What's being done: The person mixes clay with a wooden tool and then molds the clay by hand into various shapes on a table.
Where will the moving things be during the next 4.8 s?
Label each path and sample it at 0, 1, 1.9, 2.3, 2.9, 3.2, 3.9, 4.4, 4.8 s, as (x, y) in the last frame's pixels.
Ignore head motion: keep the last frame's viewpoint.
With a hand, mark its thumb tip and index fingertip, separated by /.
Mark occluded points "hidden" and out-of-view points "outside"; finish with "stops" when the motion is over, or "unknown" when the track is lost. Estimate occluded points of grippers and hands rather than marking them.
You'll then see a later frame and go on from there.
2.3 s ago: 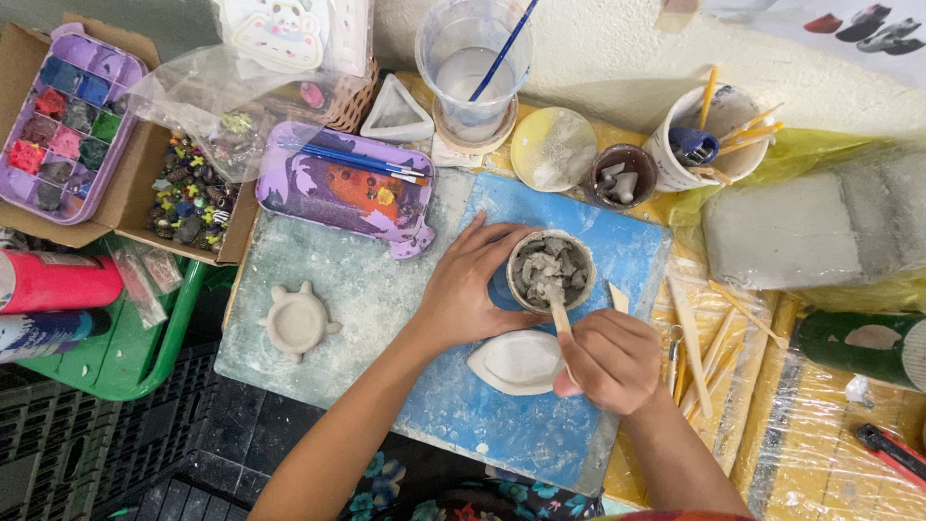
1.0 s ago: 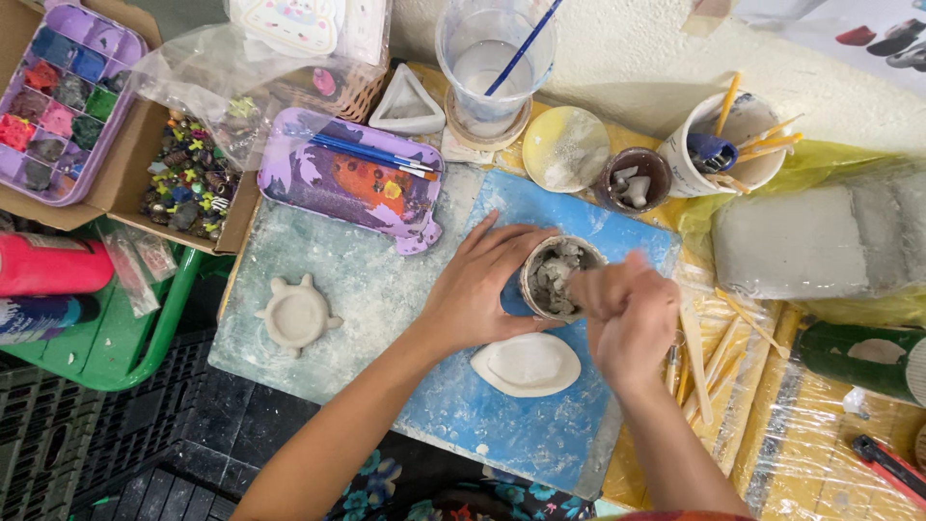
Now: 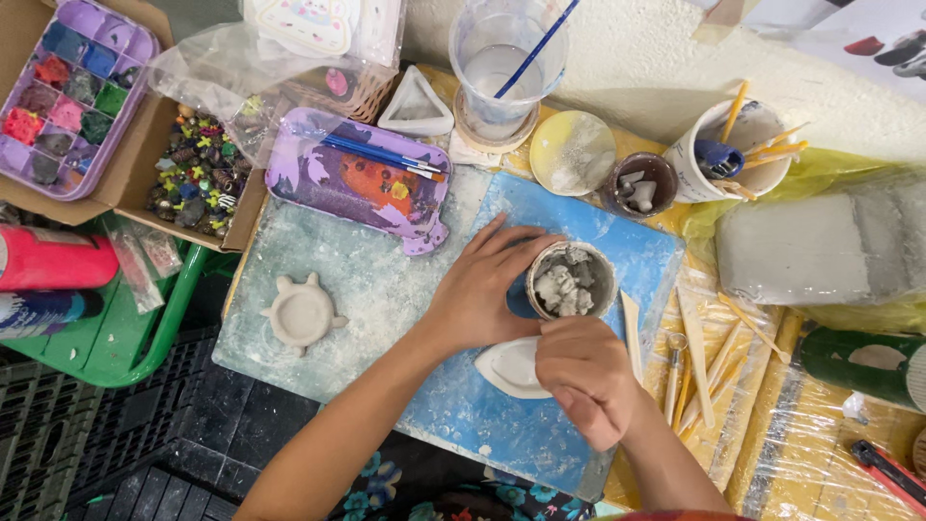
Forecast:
wooden clay tool: hidden (615, 293) (615, 298) (588, 294) (598, 283) (582, 294) (597, 276) (590, 306) (601, 282)
left hand: (549, 327)/(561, 236) (563, 336)/(563, 239) stops
right hand: (551, 395)/(566, 392) (740, 254)/(709, 294) (732, 413)/(692, 407) (712, 348)/(662, 357) (695, 260)/(667, 302) (669, 341)/(656, 359) (694, 245)/(664, 283) (687, 348)/(664, 373) (662, 288)/(633, 319)

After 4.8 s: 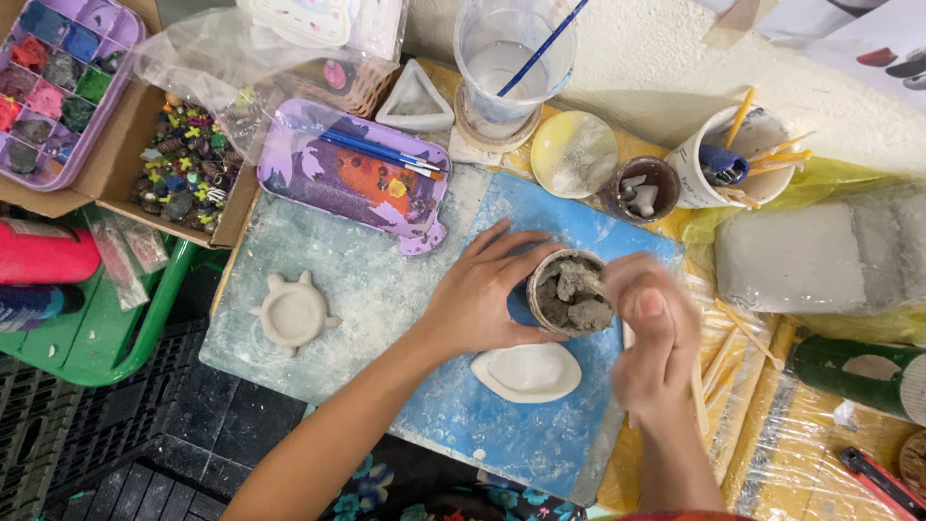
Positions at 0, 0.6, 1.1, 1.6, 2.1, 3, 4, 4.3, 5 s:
wooden clay tool: (599, 287) (608, 300) (603, 282) (603, 290) (613, 296) (596, 294) (645, 309) (632, 332) (630, 326)
right hand: (661, 295)/(630, 324) (618, 320)/(644, 320) (606, 293)/(615, 286) (609, 292)/(618, 294) (637, 303)/(627, 301) (643, 350)/(627, 318) (668, 332)/(677, 334) (642, 361)/(674, 353) (630, 314)/(637, 348)

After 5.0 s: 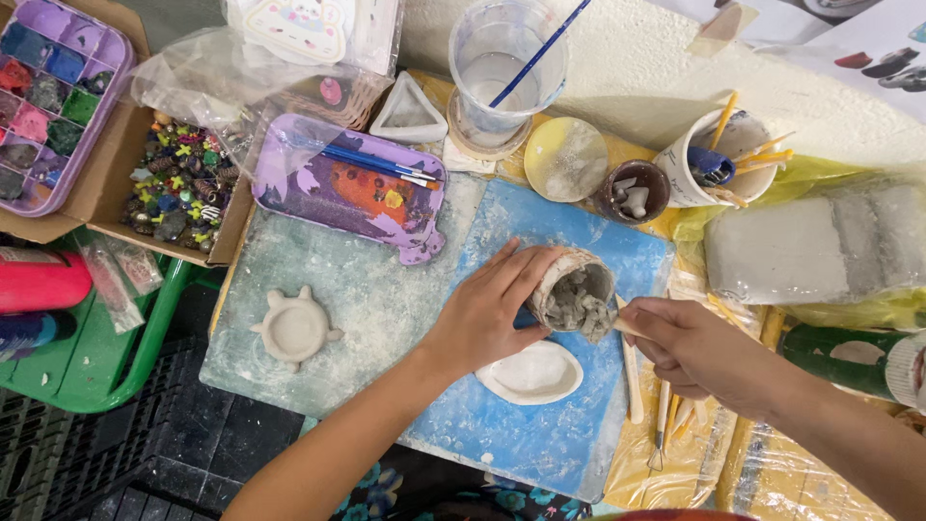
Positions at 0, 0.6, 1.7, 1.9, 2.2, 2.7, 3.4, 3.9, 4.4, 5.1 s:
small cup of clay: (569, 291) (565, 281) (559, 285) (539, 281) stops
wooden clay tool: (627, 326) (625, 335) (651, 334) (622, 313) (544, 361) (525, 414) (566, 394) (614, 375) (588, 371) (525, 425)
lump of grey clay: (583, 307) (578, 300) (607, 290) (572, 283) (504, 325) (488, 373) (420, 338) (454, 300) (442, 352) (439, 345)
left hand: (545, 334)/(554, 247) (550, 325)/(554, 235) (558, 331)/(552, 240) (542, 331)/(531, 226) (376, 344)/(448, 249) (436, 311)/(483, 295) (408, 269)/(393, 335) (407, 292)/(460, 259) (431, 301)/(470, 280) (409, 270)/(435, 351)
right hand: (626, 313)/(635, 346) (627, 320)/(618, 345) (663, 323)/(648, 356) (629, 325)/(619, 346) (553, 386)/(551, 375) (529, 425)/(543, 425) (592, 436)/(602, 422) (603, 400)/(630, 388) (607, 402)/(606, 394) (554, 448)/(550, 434)

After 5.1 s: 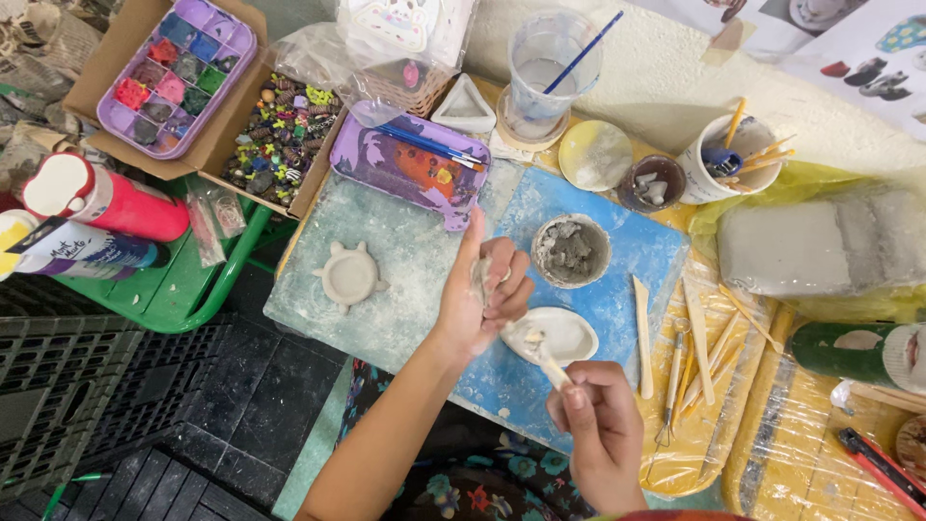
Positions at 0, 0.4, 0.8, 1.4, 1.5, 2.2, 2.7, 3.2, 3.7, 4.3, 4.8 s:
wooden clay tool: (553, 370) (519, 344) (527, 355) (636, 341) (628, 325) (648, 313) (599, 239) (637, 246) (628, 260) (633, 260) (651, 287)
lump of grey clay: (486, 281) (514, 311) (494, 311) (470, 269) (476, 270) (469, 291) hidden hidden hidden hidden hidden
left hand: (468, 215)/(482, 286) (466, 234)/(508, 313) (473, 239)/(497, 301) (444, 225)/(489, 199) (457, 223)/(486, 209) (441, 230)/(467, 292) (559, 278)/(540, 217) (569, 299)/(554, 212) (569, 296)/(553, 212) (572, 299)/(553, 212) (566, 295)/(548, 218)
right hand: (578, 391)/(574, 381) (545, 366)/(556, 359) (554, 373)/(567, 372) (656, 375)/(660, 375) (655, 356)/(659, 354) (656, 316)/(668, 320) (594, 260)/(612, 262) (666, 224)/(645, 244) (667, 240)/(642, 258) (685, 241)/(654, 255) (707, 288)/(682, 281)

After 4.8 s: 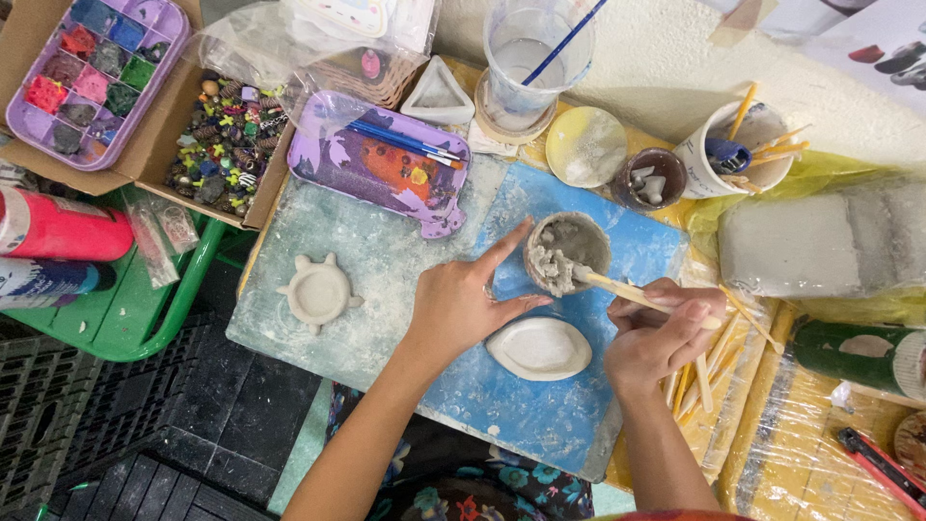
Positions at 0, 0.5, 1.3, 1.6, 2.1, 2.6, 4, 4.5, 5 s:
wooden clay tool: (639, 297) (589, 273) (566, 408) (571, 413) (598, 412) (573, 399) (594, 431) (560, 335) (588, 376)
lump of grey clay: hidden (430, 281) (492, 288) (499, 312) (500, 320) (505, 299) (462, 297) (454, 324) (451, 300)
left hand: (548, 307)/(526, 221) (376, 253)/(435, 271) (496, 303)/(503, 260) (513, 331)/(523, 281) (514, 341)/(527, 264) (503, 313)/(504, 236) (417, 240)/(455, 235) (443, 251)/(442, 316) (406, 259)/(461, 299)
right hand: (701, 300)/(674, 288) (664, 280)/(658, 280) (589, 396)/(586, 349) (588, 403)/(586, 354) (597, 400)/(603, 357) (575, 387)/(576, 350) (594, 416)/(580, 375) (601, 315)/(597, 291) (585, 322)/(612, 274)

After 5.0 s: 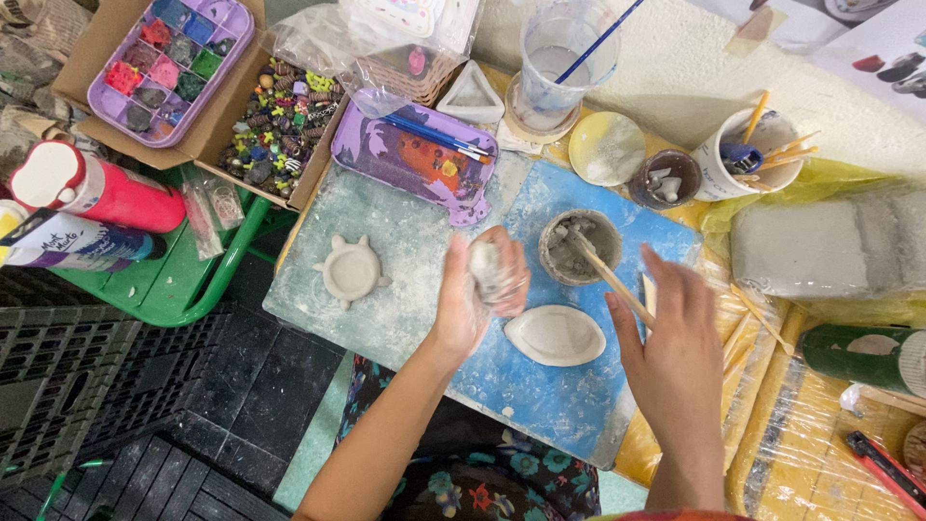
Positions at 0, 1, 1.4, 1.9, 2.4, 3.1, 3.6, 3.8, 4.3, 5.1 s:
lump of grey clay: (489, 269) (530, 310) (537, 328) (522, 322) (472, 305) (531, 315) (536, 325) (546, 336) (555, 330) (550, 316)
left hand: (451, 229)/(497, 271) (482, 245)/(484, 304) (512, 276)/(526, 315) (488, 291)/(556, 276) (444, 245)/(457, 308) (472, 293)/(527, 242) (520, 296)/(542, 248) (521, 315)/(557, 263) (537, 297)/(564, 276) (551, 315)/(560, 271)
right hand: (610, 300)/(637, 256) (622, 325)/(597, 258) (658, 348)/(625, 244) (618, 379)/(621, 256) (640, 418)/(682, 329) (528, 332)/(555, 322) (534, 340)/(563, 345) (552, 343)/(583, 321) (603, 350)/(570, 345) (584, 361)/(583, 338)

